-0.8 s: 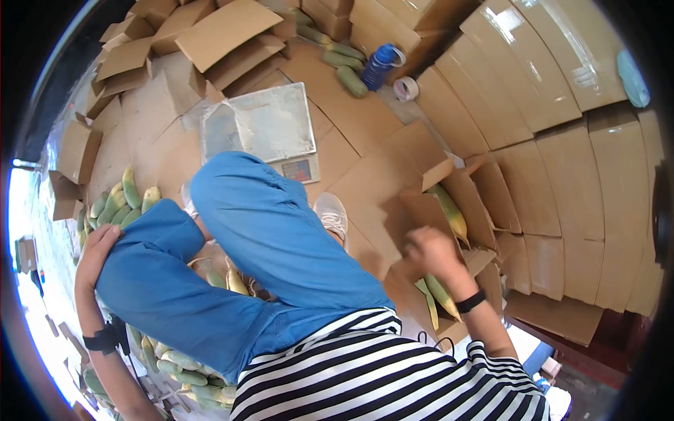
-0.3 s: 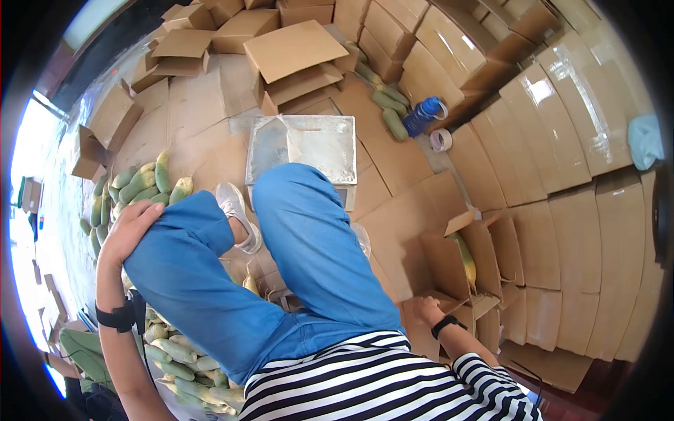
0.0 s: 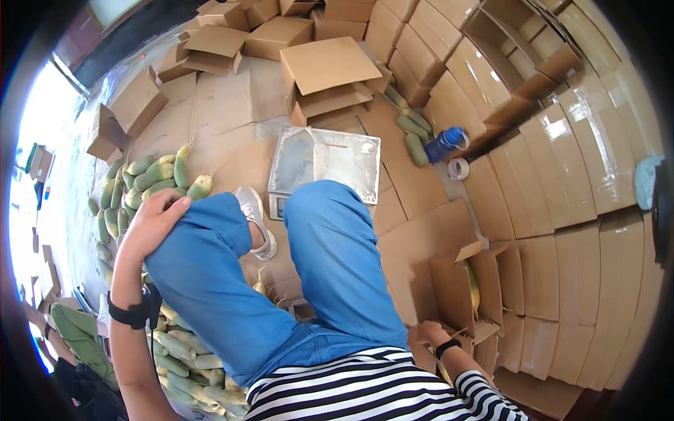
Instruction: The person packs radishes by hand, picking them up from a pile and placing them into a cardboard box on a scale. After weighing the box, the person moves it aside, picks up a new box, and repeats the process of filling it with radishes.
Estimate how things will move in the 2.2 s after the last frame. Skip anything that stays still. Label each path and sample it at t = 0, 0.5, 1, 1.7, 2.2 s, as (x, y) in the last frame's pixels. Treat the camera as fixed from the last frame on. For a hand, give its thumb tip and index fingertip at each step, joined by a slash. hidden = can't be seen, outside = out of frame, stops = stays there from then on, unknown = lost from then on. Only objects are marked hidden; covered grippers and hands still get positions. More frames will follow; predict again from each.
empty open cardboard box: (330, 78) (330, 78) (325, 76) (325, 101) (312, 139)
left hand: (190, 204)/(183, 212) (202, 234)/(185, 209) (198, 222)/(186, 200) (198, 225)/(184, 207) (195, 234)/(178, 220)
right hand: (418, 339)/(418, 329) (377, 161)/(371, 164) (333, 75)/(335, 86) (352, 133)/(355, 127) (347, 171)/(342, 159)

